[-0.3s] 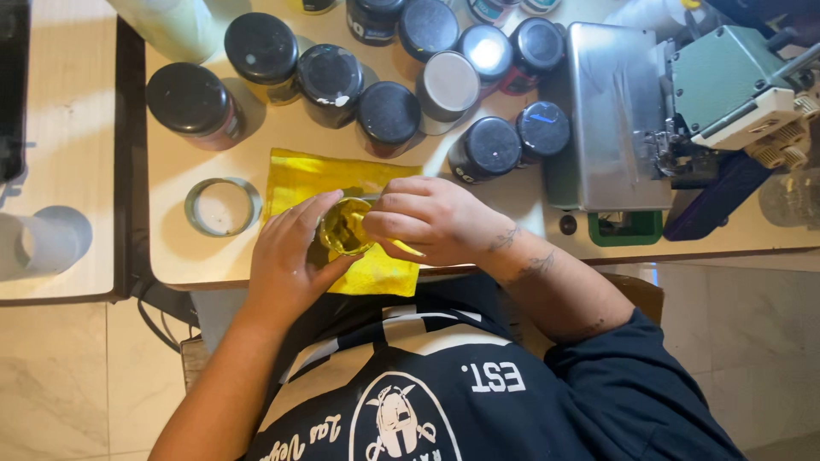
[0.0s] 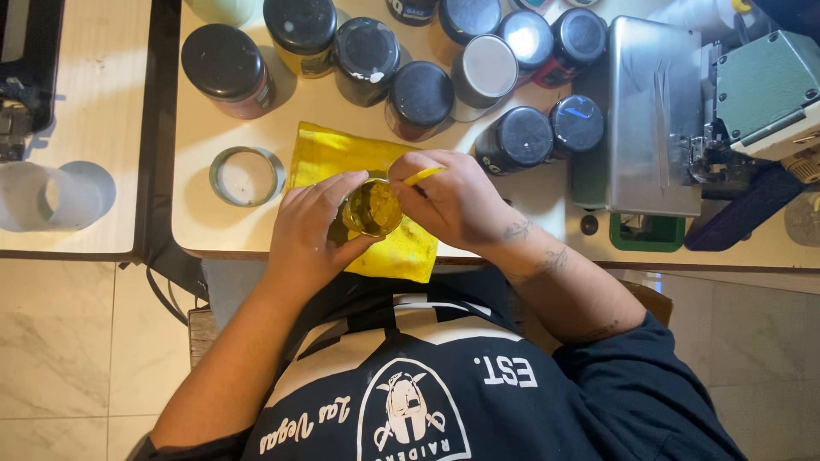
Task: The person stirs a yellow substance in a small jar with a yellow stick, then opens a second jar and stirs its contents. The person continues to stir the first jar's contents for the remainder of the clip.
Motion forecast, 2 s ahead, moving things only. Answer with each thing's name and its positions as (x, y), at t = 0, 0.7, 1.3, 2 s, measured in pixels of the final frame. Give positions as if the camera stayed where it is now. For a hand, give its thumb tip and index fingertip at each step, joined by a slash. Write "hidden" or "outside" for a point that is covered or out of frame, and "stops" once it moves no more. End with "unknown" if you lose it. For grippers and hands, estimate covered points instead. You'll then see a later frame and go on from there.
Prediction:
yellow stirring stick: (415, 179) (402, 211) (419, 194) (420, 192)
right hand: (397, 187)/(389, 185) (399, 217)/(387, 213) (406, 202)/(393, 197) (403, 197)/(392, 198)

